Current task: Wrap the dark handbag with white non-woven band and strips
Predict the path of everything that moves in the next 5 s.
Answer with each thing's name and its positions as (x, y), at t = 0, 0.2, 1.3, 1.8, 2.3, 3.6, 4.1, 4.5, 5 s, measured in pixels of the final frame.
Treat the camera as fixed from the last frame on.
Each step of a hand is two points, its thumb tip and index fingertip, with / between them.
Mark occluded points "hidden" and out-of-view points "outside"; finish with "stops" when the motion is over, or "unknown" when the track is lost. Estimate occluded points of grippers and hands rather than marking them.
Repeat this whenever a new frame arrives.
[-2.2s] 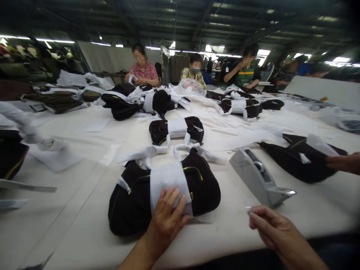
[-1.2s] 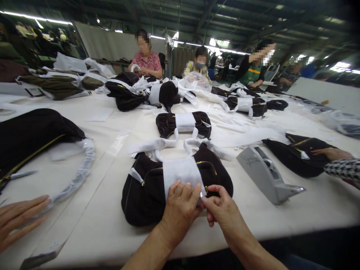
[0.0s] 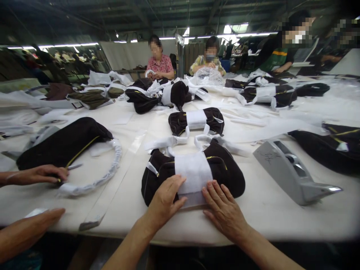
piece of clear tape: hidden hidden hidden (345, 185) (343, 196) (180, 194) (182, 197) hidden hidden
left hand: (185, 196)/(188, 180) (182, 194)/(186, 188) unknown
right hand: (206, 209)/(203, 191) (205, 210)/(203, 190) (325, 177)/(322, 175) (355, 183)/outside (334, 195)/(350, 204) (177, 195)/(182, 194) (183, 199)/(189, 197) (183, 207)/(178, 191) (203, 216)/(192, 202)

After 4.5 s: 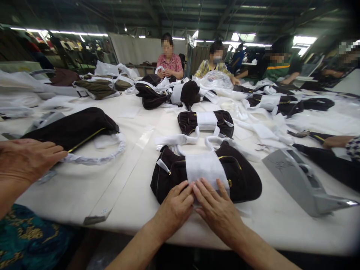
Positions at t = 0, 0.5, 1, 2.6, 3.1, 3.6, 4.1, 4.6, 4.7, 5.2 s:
dark handbag with white band: (205, 175) (205, 175) (205, 175) (205, 175) (208, 180) (203, 159) (199, 171) (195, 168) (195, 169) (195, 172)
left hand: (191, 204)/(197, 194) (195, 201)/(196, 198) (228, 184)/(222, 164) (227, 181)/(221, 160) (170, 163)/(167, 167) unknown
right hand: (199, 208)/(195, 191) (221, 219)/(210, 203) (220, 204)/(218, 186) unknown

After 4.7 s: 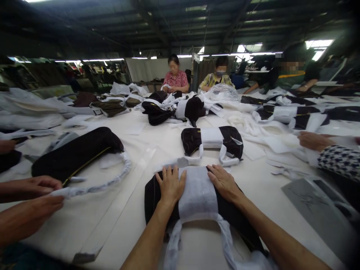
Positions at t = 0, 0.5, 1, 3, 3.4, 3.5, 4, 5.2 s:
dark handbag with white band: (197, 197) (197, 200) (198, 197) (194, 194) (190, 194) (191, 194) (198, 200) (204, 211)
left hand: (183, 172)/(176, 166) (233, 188)/(218, 172) (179, 162)/(180, 159) (172, 158)/(171, 156) (231, 194)/(230, 181) (226, 194)/(227, 181) (218, 195)/(215, 178) (193, 227)/(182, 210)
right hand: (210, 173)/(208, 167) (217, 173)/(215, 166) (227, 193)/(221, 188) (226, 202)/(222, 203) (227, 204)/(222, 203) (236, 207)/(229, 205) (251, 189)/(246, 180) unknown

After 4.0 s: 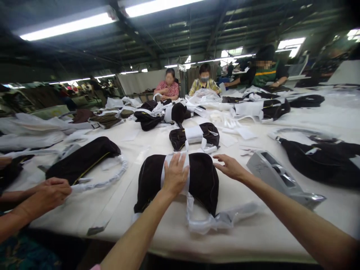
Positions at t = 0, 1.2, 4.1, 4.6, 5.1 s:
dark handbag with white band: (177, 178) (179, 186) hidden hidden hidden
dark handbag with white band: (194, 136) (194, 136) (190, 134) (178, 163) (183, 181)
left hand: (187, 169)/(186, 159) (169, 191)/(166, 187) unknown

